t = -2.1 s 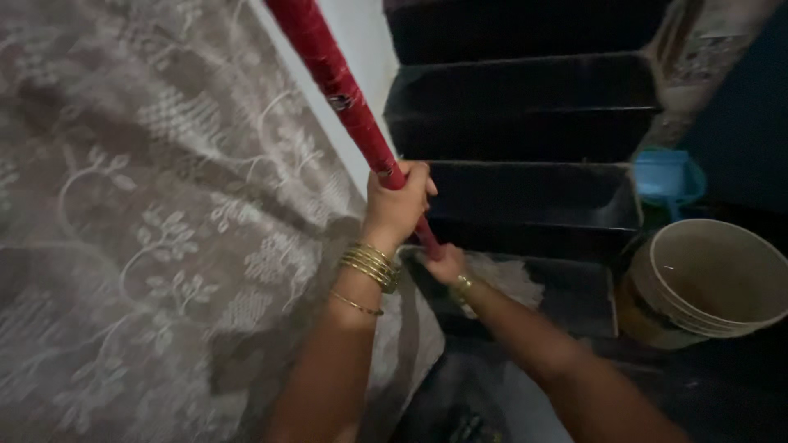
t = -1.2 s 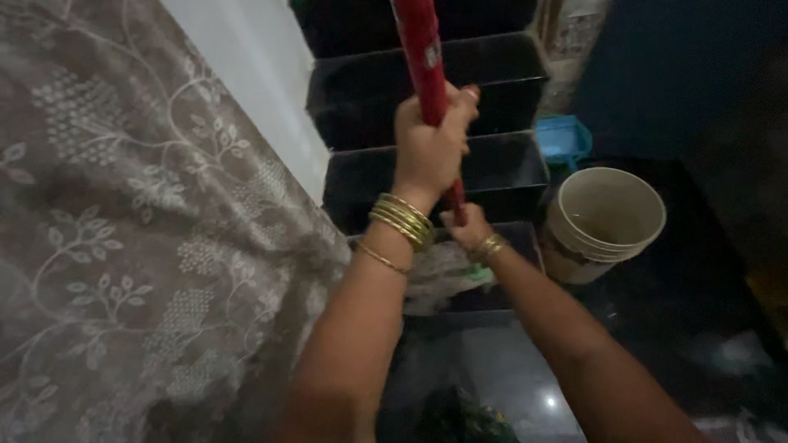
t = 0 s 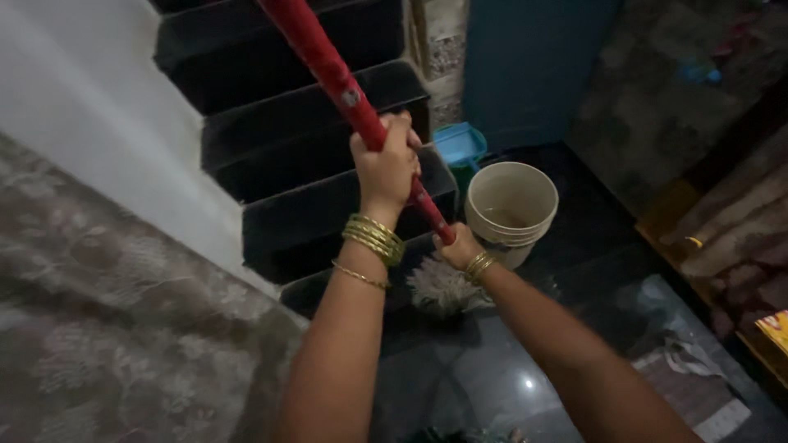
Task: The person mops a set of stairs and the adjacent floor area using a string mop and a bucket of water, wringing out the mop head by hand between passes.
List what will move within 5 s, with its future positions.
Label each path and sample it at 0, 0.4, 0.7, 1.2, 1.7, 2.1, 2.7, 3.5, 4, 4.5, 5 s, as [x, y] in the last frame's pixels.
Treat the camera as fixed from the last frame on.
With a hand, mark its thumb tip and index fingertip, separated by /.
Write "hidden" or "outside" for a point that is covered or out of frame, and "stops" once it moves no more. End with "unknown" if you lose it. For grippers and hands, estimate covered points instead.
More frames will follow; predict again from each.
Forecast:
red-handled string mop: [437, 221] [536, 212] [638, 190] [634, 185] [617, 183] [600, 116] [569, 102] [561, 95] [556, 89] [608, 121] [607, 171]
left hand: [408, 114]/[413, 145] [566, 94]/[543, 131] [761, 81]/[722, 102] outside/[780, 50] outside/[758, 37] [762, 63]/[723, 96] outside outside/[599, 8] outside outside/[624, 27] outside/[651, 33]
right hand: [434, 239]/[445, 248] [521, 230]/[526, 231] [596, 183]/[607, 187] [601, 149]/[603, 149] [589, 149]/[594, 151] [586, 151]/[590, 153] [537, 95]/[541, 94] [550, 61]/[540, 71] [525, 119]/[533, 125] [586, 153]/[598, 161] [575, 155]/[581, 142]

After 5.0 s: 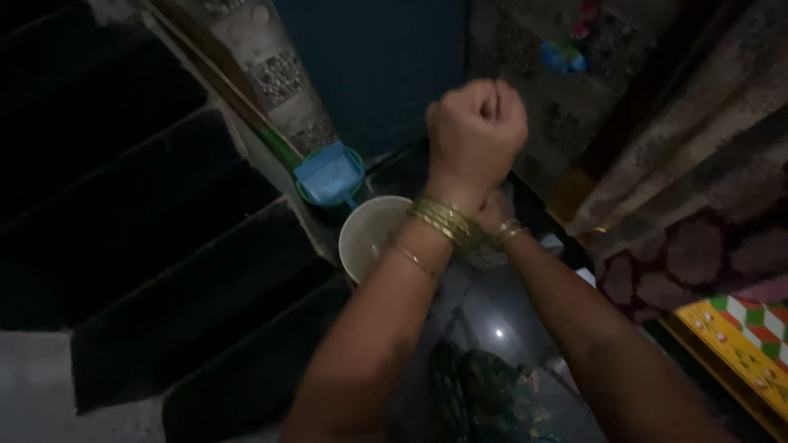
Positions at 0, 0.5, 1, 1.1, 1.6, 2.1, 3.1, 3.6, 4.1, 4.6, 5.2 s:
red-handled string mop: [486, 246] [480, 242] [549, 282] [539, 284] [432, 328] outside outside outside [284, 401] [498, 320] [565, 300]
left hand: [507, 83]/[485, 126] [498, 58]/[469, 113] [611, 215]/[558, 249] [582, 224]/[559, 263] [405, 269]/[382, 330] [113, 377]/outside outside outside [11, 340]/[89, 377] [469, 271]/[473, 312] [569, 258]/[556, 289]
right hand: [458, 202]/[461, 185] [457, 241]/[467, 244] [529, 259]/[538, 265] [522, 271]/[532, 276] [423, 309]/[434, 313] [248, 408]/[244, 400] outside outside [304, 382]/[320, 377] [485, 304]/[487, 301] [548, 290]/[550, 281]

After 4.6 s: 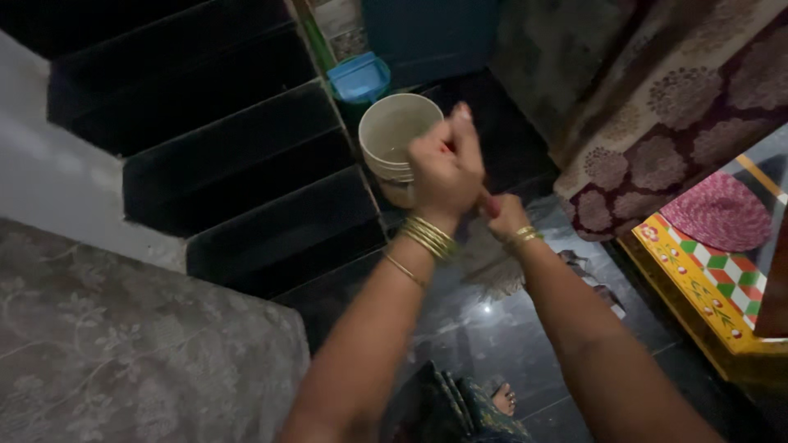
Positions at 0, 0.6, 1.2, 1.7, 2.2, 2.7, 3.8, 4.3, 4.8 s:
red-handled string mop: [489, 206] [550, 206] [630, 207] [678, 262] [721, 252] [663, 198] outside outside [667, 240]
left hand: [468, 108]/[466, 153] [555, 134]/[540, 164] [722, 56]/[684, 95] outside outside outside outside outside outside
right hand: [482, 212]/[484, 212] [542, 212]/[546, 206] [609, 215]/[615, 234] [654, 258]/[655, 275] [696, 247]/[699, 256] [625, 214]/[622, 219] outside [786, 313]/[780, 329] [679, 244]/[671, 250]

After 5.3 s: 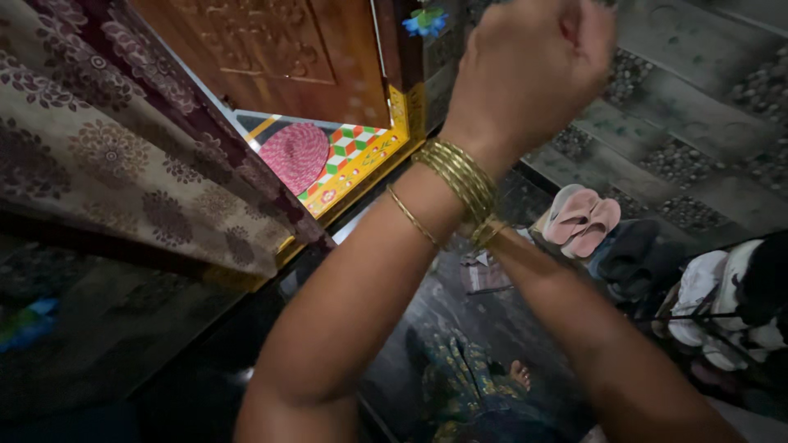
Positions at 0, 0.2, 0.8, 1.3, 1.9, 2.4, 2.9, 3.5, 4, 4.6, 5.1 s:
red-handled string mop: [474, 240] [501, 237] [533, 110] [541, 77] [527, 87] [506, 100] [526, 220] stops
grey-brown striped cloth: [490, 267] [490, 267] [490, 267] [490, 267] [490, 267] [490, 267] [490, 267] [490, 267] [473, 251] [457, 224] [426, 198]
small shiny blue item: [550, 204] [550, 204] [550, 204] [550, 204] [550, 204] [550, 204] [550, 204] [550, 204] [474, 196] [494, 186] hidden
left hand: [600, 7]/[575, 38] [646, 29]/[608, 61] [514, 151]/[506, 121] [511, 152]/[510, 103] [510, 130]/[508, 87] [501, 160]/[495, 125] [479, 204]/[469, 173] [453, 232]/[457, 210] [439, 250]/[430, 245] [436, 218]/[430, 221] [402, 171]/[409, 187]
right hand: [433, 197]/[430, 195] [469, 166]/[466, 161] [524, 116]/[536, 114] [539, 73]/[560, 57] [517, 93]/[526, 93] [512, 92]/[517, 87] [504, 158]/[518, 134] [480, 215]/[487, 197] [476, 225]/[477, 216] [486, 218]/[487, 220] [482, 202]/[476, 200]

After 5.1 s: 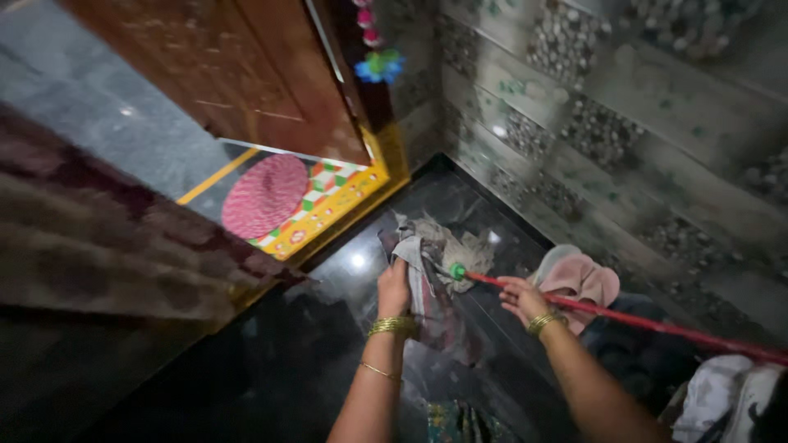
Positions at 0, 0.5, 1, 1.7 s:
grey-brown striped cloth: [428, 289] [355, 277] [243, 384] outside
left hand: [400, 258]/[411, 271] [305, 294]/[314, 271] [206, 405]/[188, 388] outside
right hand: [504, 280]/[497, 275] [428, 223]/[419, 212] [189, 331]/[194, 312] outside

